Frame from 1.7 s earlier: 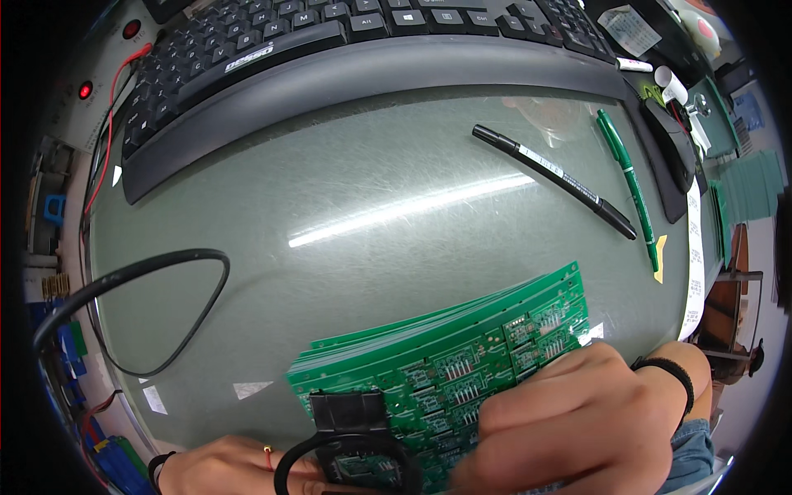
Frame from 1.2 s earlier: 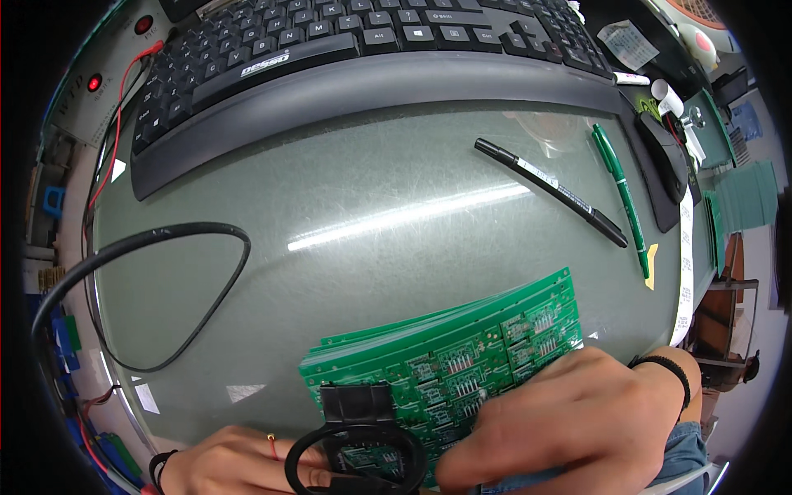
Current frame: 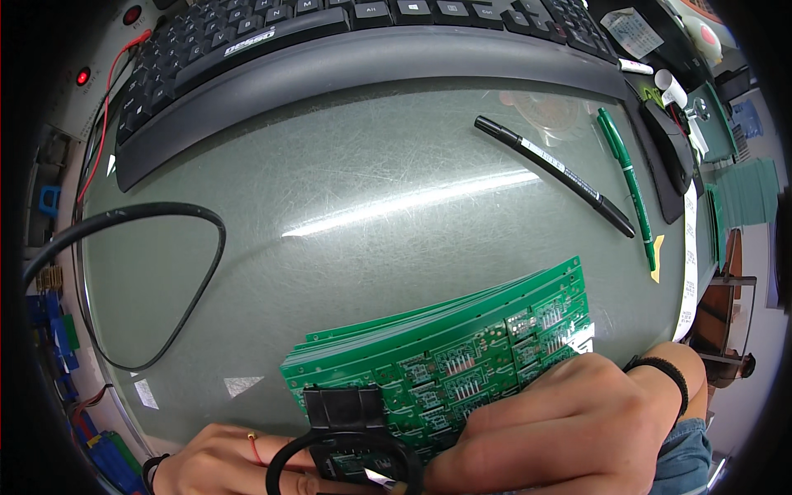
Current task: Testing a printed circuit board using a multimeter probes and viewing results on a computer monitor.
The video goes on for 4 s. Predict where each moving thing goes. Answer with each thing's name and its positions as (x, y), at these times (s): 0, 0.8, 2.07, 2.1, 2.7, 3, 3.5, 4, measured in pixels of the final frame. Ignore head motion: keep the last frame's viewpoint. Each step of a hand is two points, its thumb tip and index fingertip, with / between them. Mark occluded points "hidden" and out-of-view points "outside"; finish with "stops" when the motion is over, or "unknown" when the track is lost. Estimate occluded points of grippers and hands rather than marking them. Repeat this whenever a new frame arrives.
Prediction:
right hand: outside outside outside/(446, 489) outside outside/(454, 487) (462, 494)/(447, 471) outside/(448, 490) outside

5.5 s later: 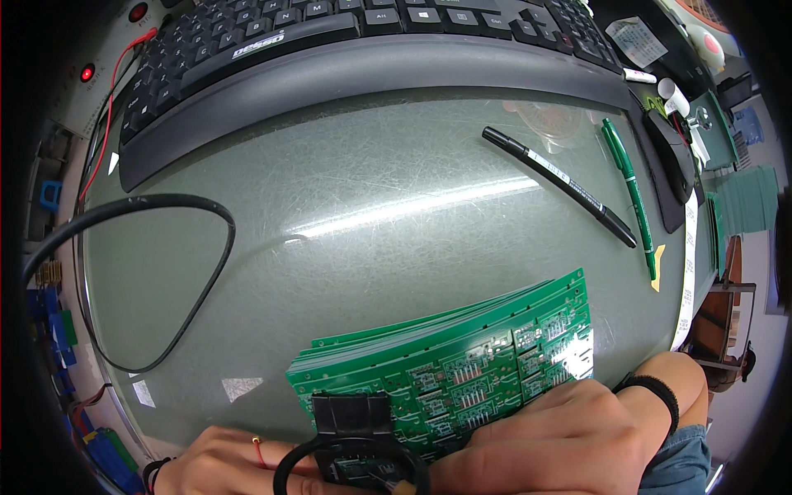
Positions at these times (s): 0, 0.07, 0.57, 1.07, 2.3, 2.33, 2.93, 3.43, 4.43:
white craft knife with yellow collar: (403, 488) (404, 488) (405, 490) outside (408, 488) (409, 488) (410, 493) (408, 489) (405, 482)

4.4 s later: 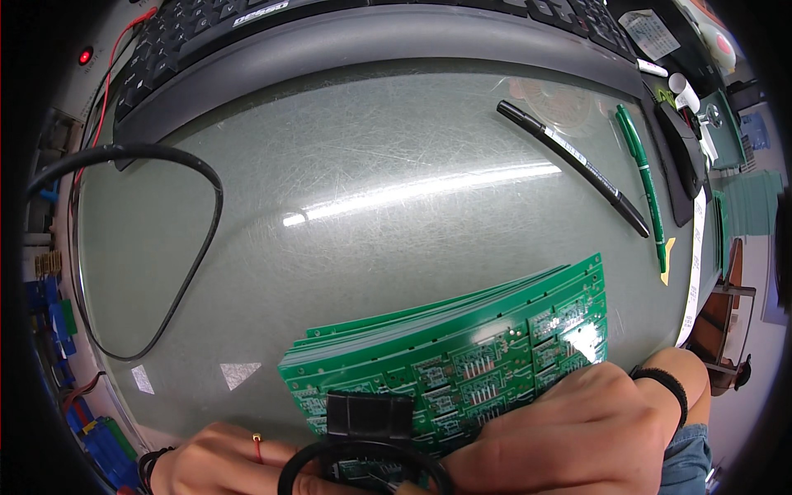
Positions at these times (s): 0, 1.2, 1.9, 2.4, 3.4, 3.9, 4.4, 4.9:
black folding magnifier: (368, 450) (369, 449) (370, 451) (372, 429) (352, 481) (671, 113) (625, 146) (622, 134)
white craft knife with yellow collar: (410, 489) outside (413, 492) (418, 484) (490, 455) (703, 129) (650, 146) (636, 489)
red test probe: hidden hidden hidden hidden (234, 471) (189, 430) (194, 455) (247, 490)
gray test probe with black lead: hidden hidden hidden hidden (231, 460) (157, 400) (166, 415) outside
left hand: outside outside outside/(301, 491) outside outside/(378, 484) (224, 447)/(331, 449) (225, 482)/(307, 460) outside/(384, 493)
right hand: outside outside outside outside (395, 477)/(440, 449) (650, 142)/(676, 76) (604, 169)/(628, 107) outside

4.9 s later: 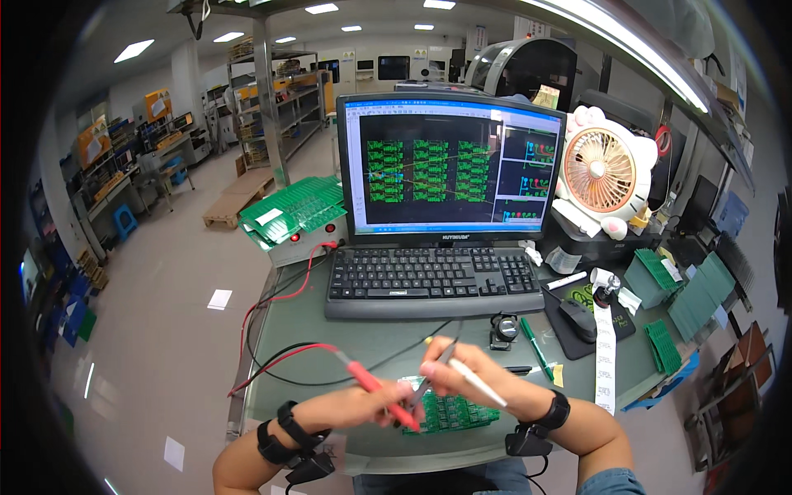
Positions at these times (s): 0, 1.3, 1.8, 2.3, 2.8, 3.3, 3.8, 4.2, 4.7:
white craft knife with yellow collar: (468, 374) (477, 391) stops
red test probe: (382, 394) (357, 382) (359, 387) stops
gray test probe with black lead: (432, 375) (472, 390) stops
left hand: (409, 394)/(414, 424) (385, 389)/(371, 372) (388, 397)/(376, 374) unknown
right hand: (423, 371)/(427, 375) (440, 403)/(453, 396) (442, 400)/(455, 395) unknown

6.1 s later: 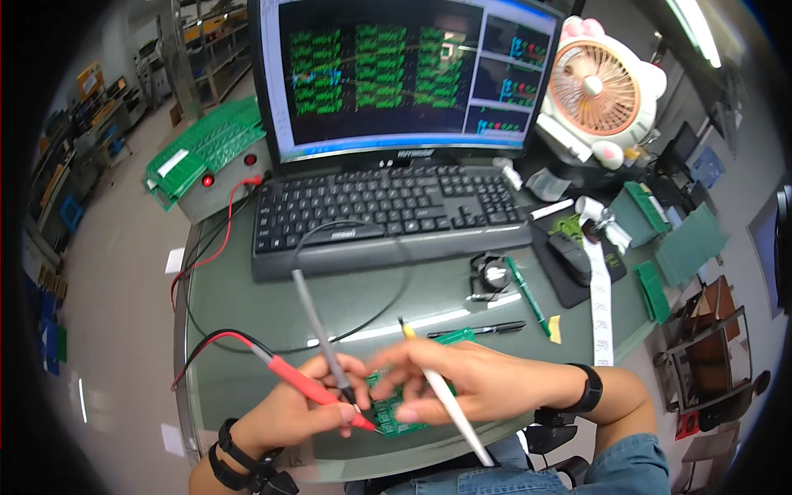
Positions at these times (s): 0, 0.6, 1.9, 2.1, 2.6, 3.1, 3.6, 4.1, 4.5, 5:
white craft knife with yellow collar: (443, 392) (519, 247) (623, 395) (674, 301) (654, 312) (637, 342) (634, 356) (630, 342) (628, 334) (651, 321)
red test probe: (319, 392) (292, 367) (420, 425) (344, 416) (255, 368) (261, 384) (288, 321) (268, 337) stops
gray test probe with black lead: (324, 343) (265, 324) (377, 379) (295, 371) (247, 316) (228, 341) (278, 309) (266, 334) stops
green printed circuit board: (423, 384) (423, 384) (647, 333) (677, 258) (668, 291) (673, 297) stops
left hand: (352, 412)/(361, 367) (316, 368)/(313, 354) (404, 379)/(437, 387) (336, 384)/(356, 390) (268, 352)/(261, 345) (249, 344)/(278, 380) (262, 332)/(268, 330) (565, 403)/(568, 367) (584, 394)/(591, 357) (584, 394)/(592, 357)
right hand: (410, 417)/(386, 376) (493, 236)/(499, 234) (592, 424)/(614, 333) (653, 306)/(669, 259) (646, 297)/(648, 285) (619, 334)/(613, 319) (619, 344)/(612, 330) (615, 337)/(609, 327) (608, 338)/(609, 329) (633, 315)/(630, 309)

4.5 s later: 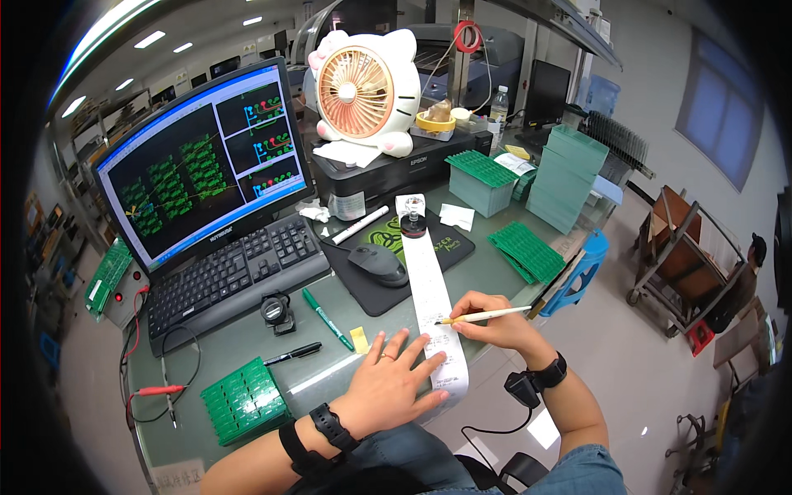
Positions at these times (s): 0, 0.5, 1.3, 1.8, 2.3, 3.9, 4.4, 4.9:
white craft knife with yellow collar: (486, 314) (513, 288) (535, 250) (490, 93) hidden hidden (461, 82) (416, 110)
green printed circuit board: (526, 251) (526, 251) (513, 240) stops
left hand: (442, 397)/(441, 355) (443, 397)/(441, 355) (214, 454)/(214, 438) (193, 455)/(187, 441) (197, 459)/(194, 449) (202, 459)/(197, 452) (201, 458)/(193, 445) (200, 458)/(193, 445)
right hand: (456, 328)/(456, 318) (479, 292)/(479, 286) (512, 263)/(524, 231) (471, 81)/(465, 86) (408, 71)/(402, 72) (397, 64)/(392, 65) (437, 65)/(428, 70) (390, 106)/(412, 89)

